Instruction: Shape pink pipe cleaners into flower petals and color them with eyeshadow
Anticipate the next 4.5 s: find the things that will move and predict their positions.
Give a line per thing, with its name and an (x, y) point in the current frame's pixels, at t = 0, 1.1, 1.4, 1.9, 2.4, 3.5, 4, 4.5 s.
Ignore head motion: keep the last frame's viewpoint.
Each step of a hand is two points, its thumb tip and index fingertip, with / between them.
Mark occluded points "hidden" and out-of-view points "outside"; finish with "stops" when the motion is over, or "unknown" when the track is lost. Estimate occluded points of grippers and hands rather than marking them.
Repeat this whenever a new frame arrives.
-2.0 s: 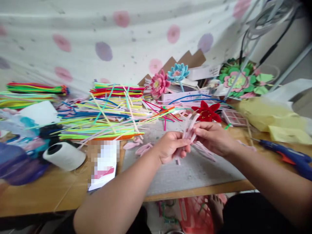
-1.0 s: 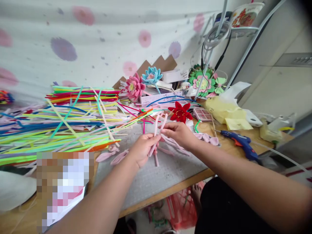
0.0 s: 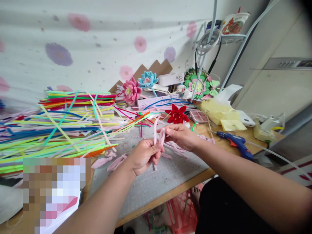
pink pipe cleaner petal: (158, 138) (159, 139) (162, 143) (160, 143) (162, 141) (151, 145) (161, 140) (161, 138)
left hand: (165, 144)/(162, 151) (167, 144)/(166, 153) (164, 143)/(165, 150) (164, 144)/(162, 150) (166, 146)/(162, 152) (152, 143)/(151, 147) (162, 144)/(160, 146) (164, 142)/(161, 145)
right hand: (165, 131)/(159, 134) (158, 140)/(157, 143) (168, 131)/(161, 132) (166, 135)/(158, 134) (162, 130)/(160, 136) (158, 142)/(151, 141) (160, 135)/(162, 137) (159, 129)/(160, 129)

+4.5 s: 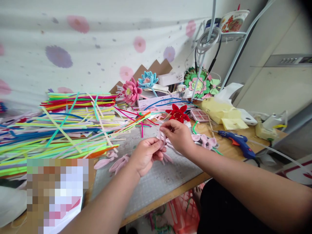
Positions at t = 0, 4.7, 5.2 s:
pink pipe cleaner petal: (162, 138) (154, 132) (152, 135)
left hand: (166, 142)/(163, 146) (158, 137)/(157, 142) (154, 138)/(153, 146)

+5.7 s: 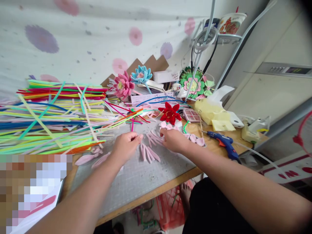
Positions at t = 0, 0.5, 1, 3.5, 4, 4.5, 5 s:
pink pipe cleaner petal: (140, 138) (141, 136) (149, 135) (126, 157) (126, 157) hidden hidden
left hand: (141, 135)/(139, 144) (147, 137)/(145, 140) (145, 136)/(145, 137) outside unknown
right hand: (165, 141)/(162, 138) (147, 147)/(146, 148) (148, 137)/(155, 148) (157, 150)/(158, 151) (165, 137)/(162, 139) (149, 108)/(149, 105) (141, 102)/(143, 100)

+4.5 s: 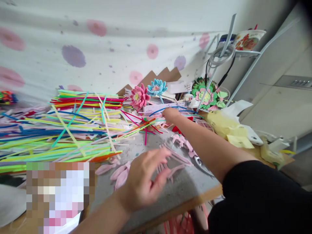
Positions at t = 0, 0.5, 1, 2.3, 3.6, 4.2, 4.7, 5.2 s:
long pink pipe cleaner: hidden hidden (188, 126) (152, 163) (148, 172) (157, 158) (156, 157) (149, 159)
short pink pipe cleaner: (176, 170) (176, 170) (176, 170) (180, 168) (179, 157) (161, 148) (155, 159) (151, 161)
left hand: (161, 186)/(166, 171) (145, 147)/(147, 145) (159, 159)/(161, 152) (159, 169)/(161, 160) (164, 178)/(164, 174) (159, 161)/(157, 159) (156, 152)/(161, 151) (155, 151)/(155, 152)
right hand: (163, 119)/(163, 115) (156, 113)/(158, 112) (201, 113)/(205, 118) (186, 179)/(183, 173) (182, 170)/(180, 173) (164, 159)/(157, 159) (158, 161)/(162, 168) (156, 164)/(156, 171)

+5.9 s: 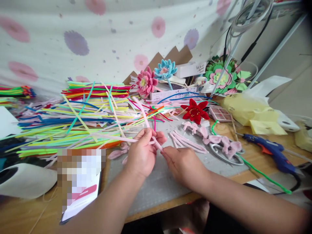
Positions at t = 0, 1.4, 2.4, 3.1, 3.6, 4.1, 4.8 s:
long pink pipe cleaner: (149, 133) (183, 130) (157, 123) (166, 127) (170, 127) (160, 126) (166, 130)
short pink pipe cleaner: (158, 146) (176, 146) (160, 151) (166, 155) (168, 156) (163, 157) (164, 158)
short pink pipe cleaner: hidden hidden hidden (177, 136) (177, 139) (155, 139) (161, 139)
left hand: (151, 126)/(152, 134) (180, 143)/(182, 154) (163, 131)/(163, 131) (170, 138)/(166, 141) (172, 140)/(169, 146) (163, 137)/(162, 140) (169, 140)/(167, 142)
right hand: (166, 155)/(165, 160) (189, 112)/(178, 121) (186, 155)/(183, 161) (179, 137)/(183, 140) (180, 139)/(178, 140) (167, 142)/(161, 139) (171, 140)/(169, 142)

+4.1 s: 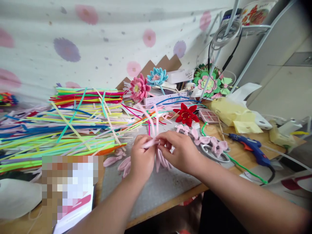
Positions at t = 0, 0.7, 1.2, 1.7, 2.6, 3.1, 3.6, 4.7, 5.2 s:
long pink pipe cleaner: (155, 130) (160, 134) (160, 131) (162, 137) (145, 140) (149, 140) (146, 129) (160, 133) (160, 132)
short pink pipe cleaner: (157, 160) (159, 161) (157, 159) (158, 171) (162, 152) (161, 156) (160, 147) hidden hidden
short pink pipe cleaner: (150, 143) (156, 143) (156, 139) (156, 142) (145, 160) (147, 159) (149, 157) (159, 163) (158, 164)
left hand: (157, 140)/(157, 144) (163, 143)/(161, 145) (160, 138)/(159, 139) (151, 132)/(162, 136) (142, 131)/(147, 135) (149, 130)/(152, 134) (156, 135)/(156, 138) (166, 145)/(167, 149) (165, 144)/(164, 152)
right hand: (161, 145)/(156, 142) (165, 143)/(163, 145) (164, 143)/(166, 146) (164, 150)/(170, 147) (172, 155)/(173, 157) (156, 163)/(161, 165) (170, 149)/(166, 149) (170, 140)/(171, 139) (171, 142)/(169, 142)

